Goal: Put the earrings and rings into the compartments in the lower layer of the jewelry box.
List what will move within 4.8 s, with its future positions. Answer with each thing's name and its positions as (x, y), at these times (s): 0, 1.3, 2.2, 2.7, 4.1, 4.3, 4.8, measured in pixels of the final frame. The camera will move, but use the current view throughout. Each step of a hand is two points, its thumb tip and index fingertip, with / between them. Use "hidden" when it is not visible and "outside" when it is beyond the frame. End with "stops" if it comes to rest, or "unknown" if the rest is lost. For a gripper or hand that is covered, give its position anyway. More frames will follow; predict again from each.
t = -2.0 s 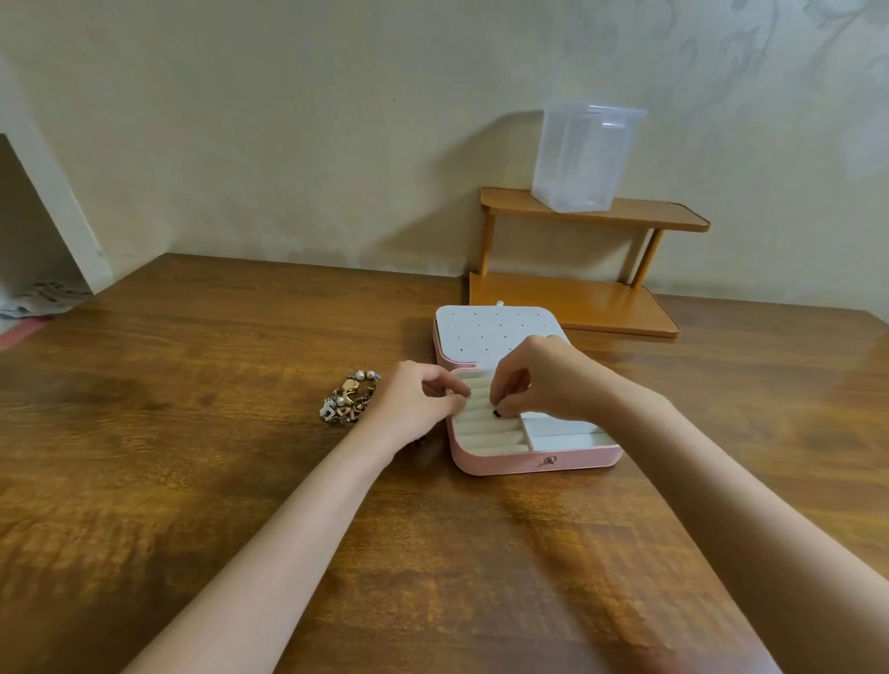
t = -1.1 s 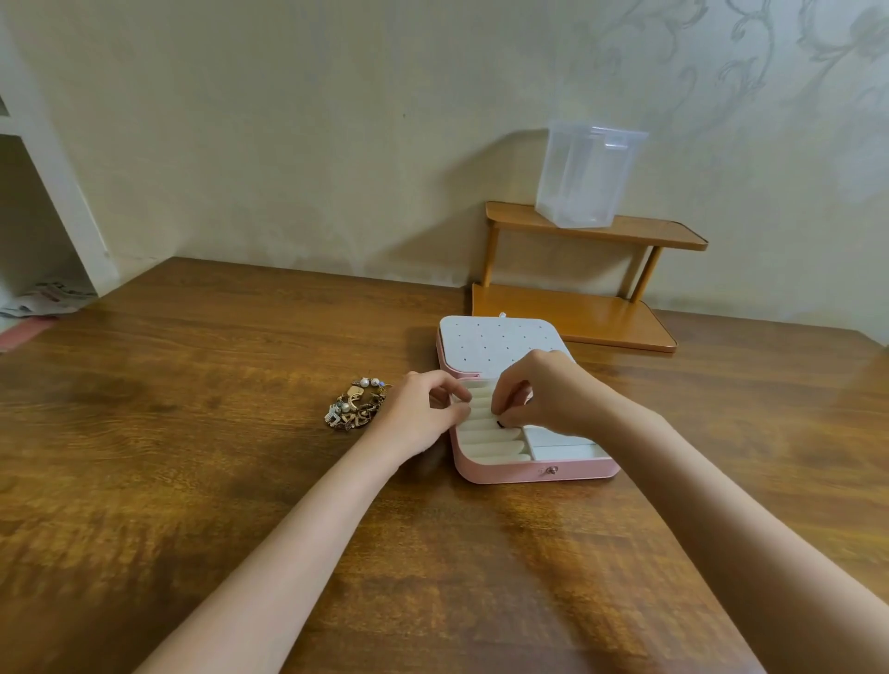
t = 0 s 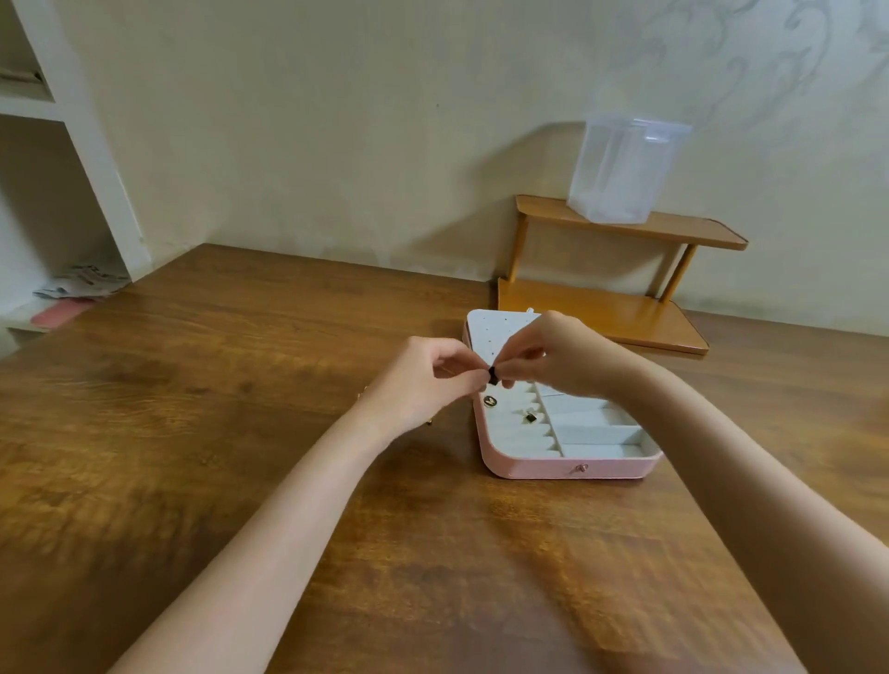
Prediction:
black square earring: (493, 375) (494, 417) stops
small red and gold earring: hidden hidden hidden (480, 358) (518, 379) stops
left hand: (490, 370)/(496, 369) (492, 395)/(494, 392) (391, 390)/(404, 385) (481, 361)/(485, 357) (496, 376)/(504, 370) (495, 374)/(502, 369) (425, 341)/(434, 337)
right hand: (492, 367)/(494, 383) (484, 408)/(497, 398) (411, 409)/(405, 403) (476, 362)/(482, 361) (518, 383)/(510, 375) (517, 379)/(508, 376) (477, 331)/(474, 335)

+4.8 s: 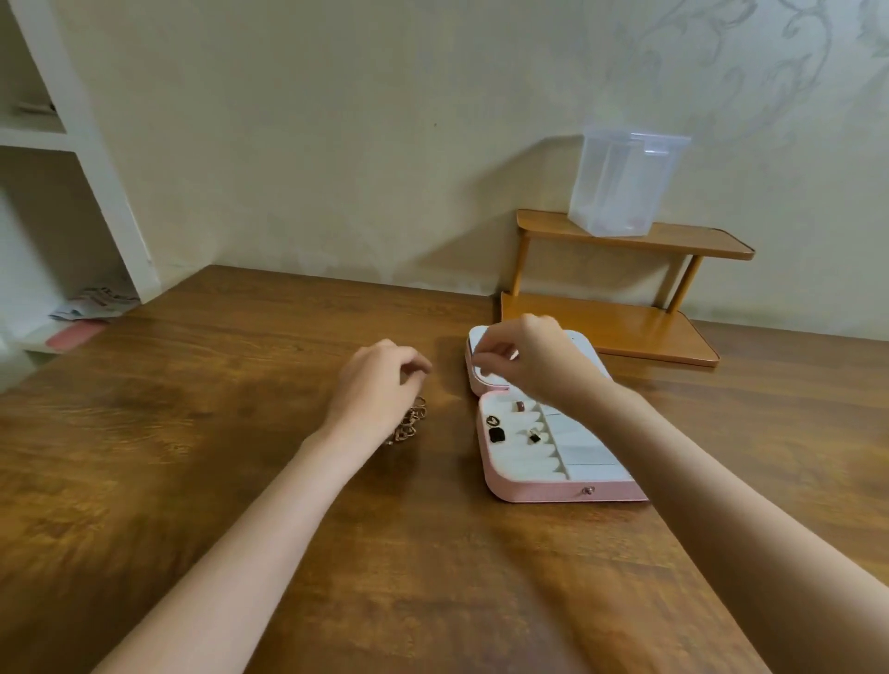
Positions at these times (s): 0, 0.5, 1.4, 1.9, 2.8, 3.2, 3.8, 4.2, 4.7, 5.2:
black square earring: hidden hidden (517, 417) (511, 434) stops
blue bead and pearl earring: hidden hidden hidden hidden hidden hidden (405, 389) (463, 326) (557, 341) (590, 406)
thin gold hoop: hidden hidden hidden hidden hidden hidden hidden (466, 341) (435, 360) (405, 379)
left hand: (424, 361)/(433, 357) (406, 385)/(397, 381) (504, 413)/(505, 411) (501, 426)/(503, 424) (500, 424)/(498, 421) (487, 390)/(485, 394) (407, 382)/(406, 382) (463, 332)/(466, 331) (531, 353)/(536, 343) (563, 383)/(577, 372)
right hand: (475, 351)/(473, 355) (447, 378)/(442, 382) (514, 416)/(508, 408) (504, 420)/(505, 426) (499, 424)/(507, 420) (514, 389)/(517, 389) (504, 379)/(503, 384) (500, 348)/(488, 335) (570, 348)/(564, 343) (614, 397)/(593, 397)

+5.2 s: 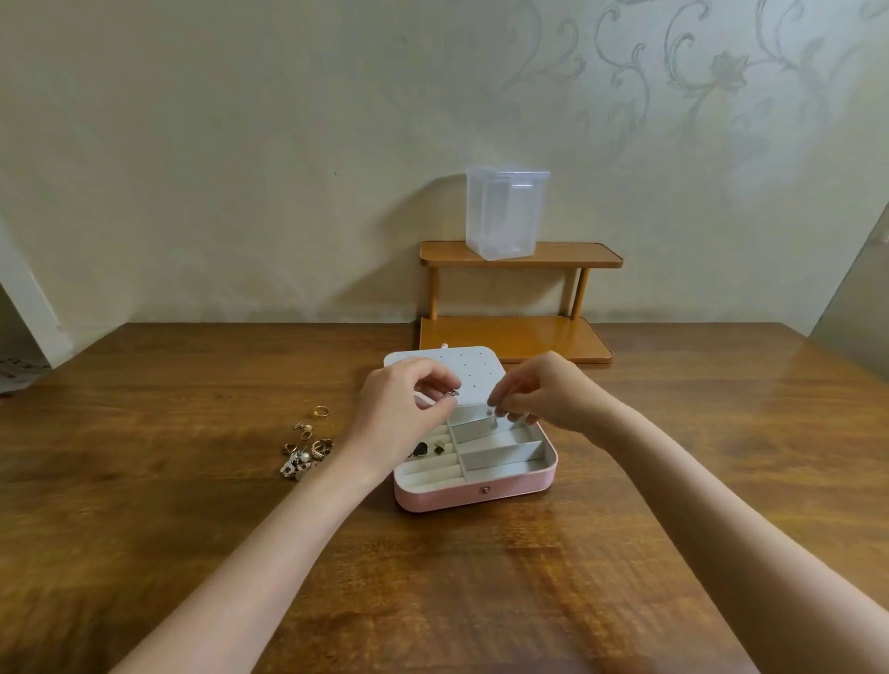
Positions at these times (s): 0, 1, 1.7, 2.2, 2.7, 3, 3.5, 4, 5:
blue bead and pearl earring: (492, 413) (497, 443) stops
silver pearl earring: (451, 393) hidden (474, 445) stops
left hand: (451, 395)/(461, 383) (458, 397)/(475, 381) (453, 411)/(464, 405) (445, 404)/(458, 396) (457, 401)/(465, 397) (336, 379)/(354, 382) (281, 417)/(295, 405) (297, 441)/(303, 429) (307, 436)/(310, 434)
right hand: (502, 402)/(487, 405) (501, 396)/(491, 390) (510, 411)/(503, 412) (505, 413)/(498, 411) (510, 418)/(506, 415) (433, 372)/(427, 382) (318, 406)/(314, 407) (311, 428)/(314, 424) (329, 417)/(321, 423)

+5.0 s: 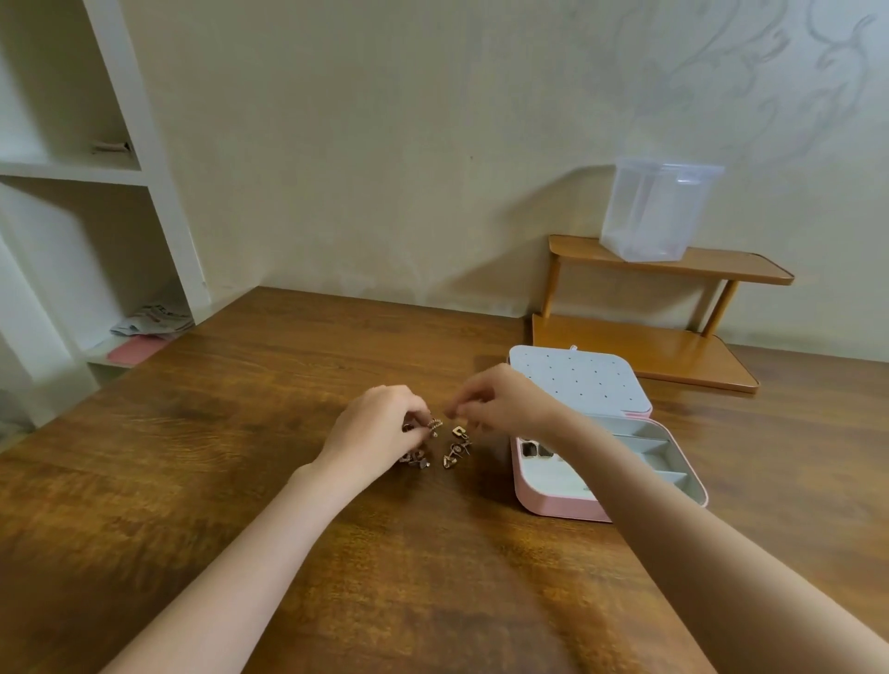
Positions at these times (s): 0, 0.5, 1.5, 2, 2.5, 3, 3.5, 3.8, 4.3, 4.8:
small red and gold earring: hidden (522, 378) (567, 415) (562, 418) (563, 421) hidden hidden hidden (520, 350) (533, 387)
left hand: (432, 421)/(433, 419) (537, 371)/(521, 376) (562, 417)/(558, 415) (557, 414)/(557, 411) (558, 412)/(556, 409) (493, 378)/(500, 383) (450, 421)/(456, 414) (457, 413)/(461, 415) (511, 353)/(514, 345) (530, 377)/(531, 381)
right hand: (456, 405)/(446, 410) (521, 372)/(526, 366) (576, 420)/(569, 416) (566, 411)/(563, 412) (571, 419)/(570, 416) (511, 358)/(492, 359) (518, 377)/(502, 380) (527, 381)/(512, 386) (519, 354)/(521, 357) (539, 393)/(537, 385)

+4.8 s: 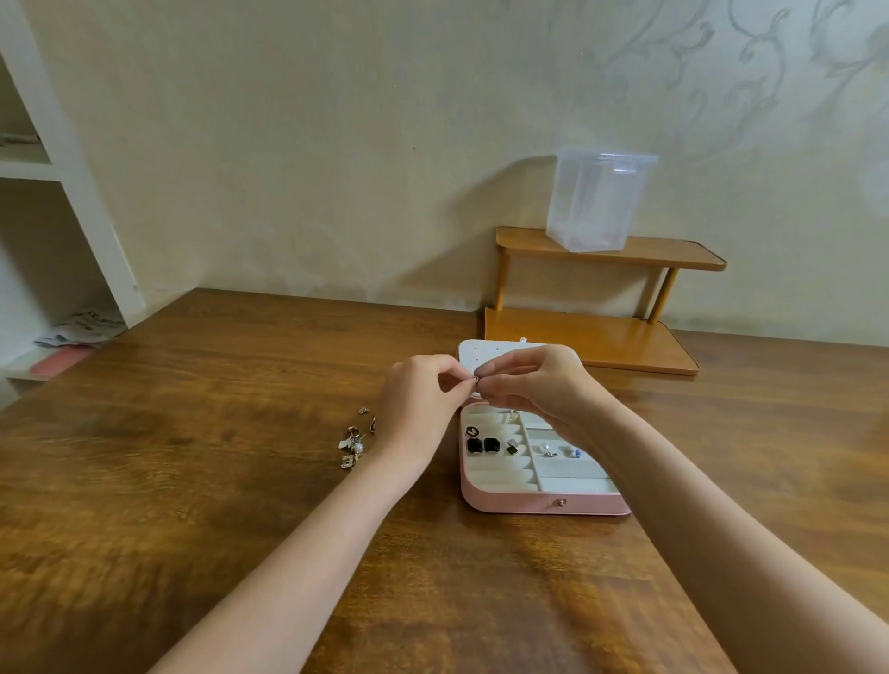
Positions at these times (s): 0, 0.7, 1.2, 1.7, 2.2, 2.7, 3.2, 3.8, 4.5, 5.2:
small red and gold earring: (475, 382) (500, 400) (502, 416) stops
round black and gold earring: (375, 421) (375, 421) (375, 421) (374, 420) (373, 419) (493, 415) (484, 427) stops
small gold ring: hidden hidden hidden hidden hidden hidden (378, 418) (378, 418) (378, 418) (475, 424)
left hand: (473, 372)/(474, 376) (475, 403)/(480, 399) (480, 411)/(485, 397) (426, 379)/(441, 372) (351, 411)/(363, 404) (464, 404)/(470, 404) (472, 417)/(475, 413) (476, 418)/(473, 411) (372, 385)/(393, 385) (366, 436)/(373, 431)
right hand: (481, 388)/(479, 380) (505, 405)/(497, 399) (501, 407)/(496, 403) (489, 365)/(477, 366) (361, 421)/(369, 411) (501, 419)/(481, 413) (490, 425)/(476, 415) (484, 423)/(482, 417) (443, 388)/(435, 390) (390, 407)/(377, 411)

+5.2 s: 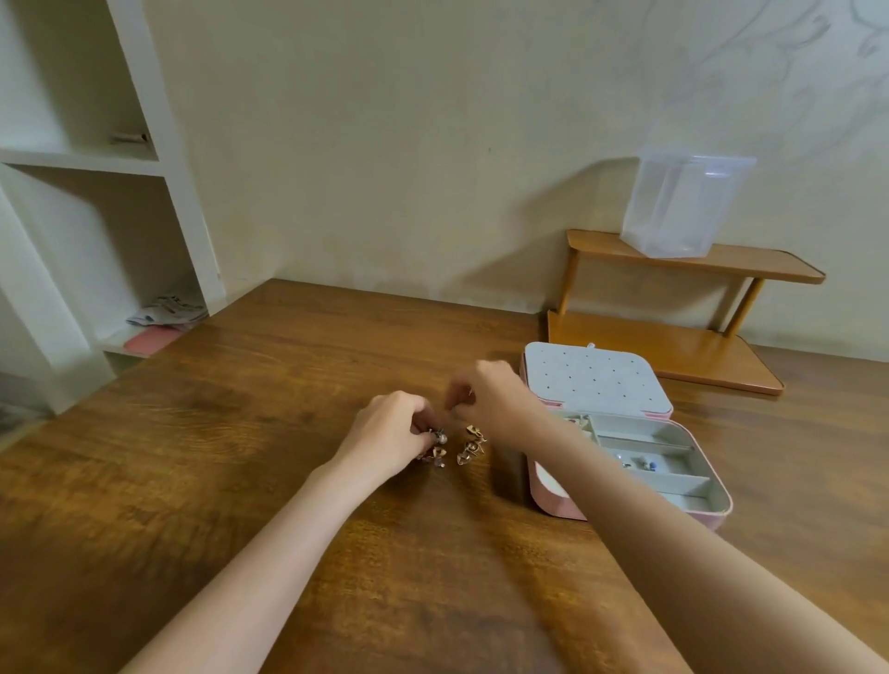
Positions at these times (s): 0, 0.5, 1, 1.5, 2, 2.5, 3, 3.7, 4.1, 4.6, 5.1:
small gold ring: (548, 427) (628, 439) (642, 463) (642, 463) (642, 463) hidden hidden hidden hidden hidden hidden
blue bead and pearl earring: (440, 438) (506, 411) (527, 405) (540, 412) (629, 464) hidden hidden hidden hidden hidden hidden
small dark gold-rimmed earring: hidden hidden hidden hidden hidden (443, 431) (443, 431) (445, 449) (517, 417) (545, 436) (545, 439)
left hand: (437, 430)/(444, 425) (508, 404)/(507, 407) (517, 402)/(524, 397) (533, 407)/(542, 398) (571, 390)/(587, 383) (429, 423)/(444, 414) (426, 439)/(443, 419) (456, 456)/(453, 433) (513, 415)/(520, 411) (537, 426)/(538, 420) (547, 439)/(544, 429)
right hand: (460, 403)/(447, 406) (630, 438)/(622, 437) (555, 395)/(542, 393) (615, 409)/(608, 406) (644, 383)/(626, 394) (482, 392)/(463, 381) (491, 399)/(473, 394) (454, 453)/(449, 445) (515, 419)/(524, 410) (559, 434)/(553, 432) (556, 442)/(552, 441)

